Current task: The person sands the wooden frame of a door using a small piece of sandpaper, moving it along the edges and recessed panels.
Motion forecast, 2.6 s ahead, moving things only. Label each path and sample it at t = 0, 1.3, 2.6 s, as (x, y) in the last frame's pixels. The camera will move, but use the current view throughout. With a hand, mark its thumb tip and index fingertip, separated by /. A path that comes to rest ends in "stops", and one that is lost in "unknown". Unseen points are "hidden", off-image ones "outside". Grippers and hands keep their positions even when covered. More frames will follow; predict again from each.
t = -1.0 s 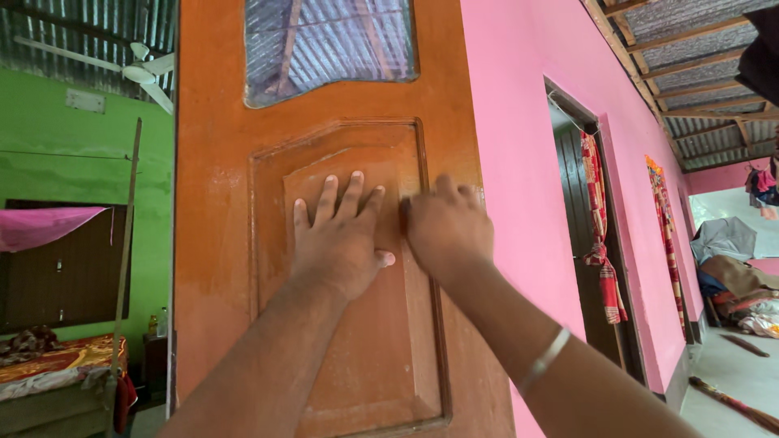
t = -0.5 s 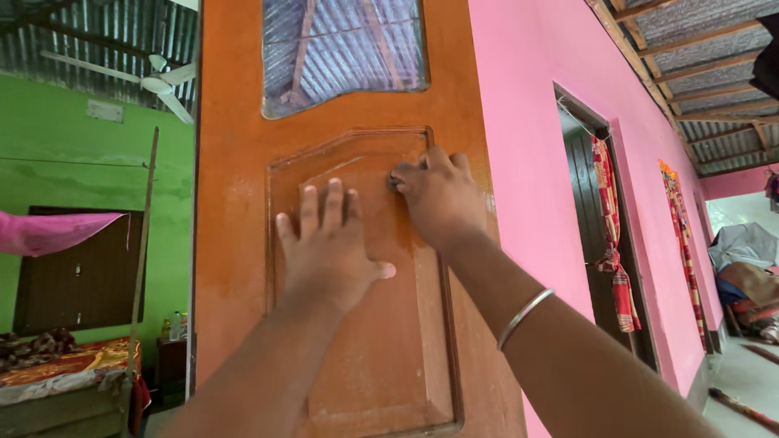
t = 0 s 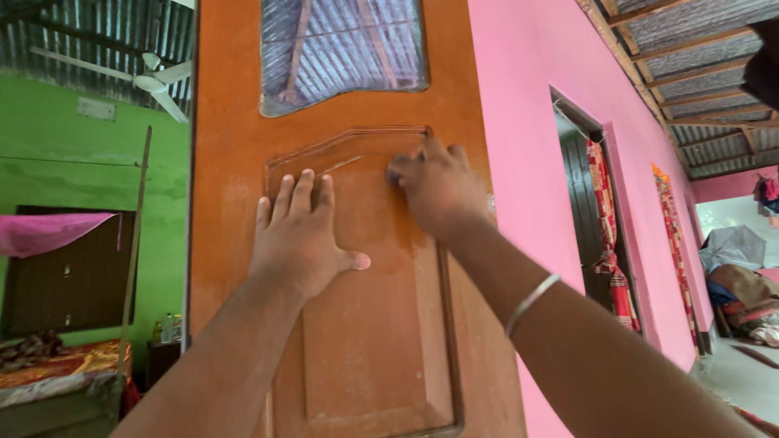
small dark piece of sandpaper: (394, 175) (381, 186) (322, 176)
left hand: (366, 264)/(320, 173) (372, 266)/(323, 174) (327, 259)/(290, 178)
right hand: (410, 186)/(393, 174) (393, 200)/(378, 194) (330, 189)/(322, 187)

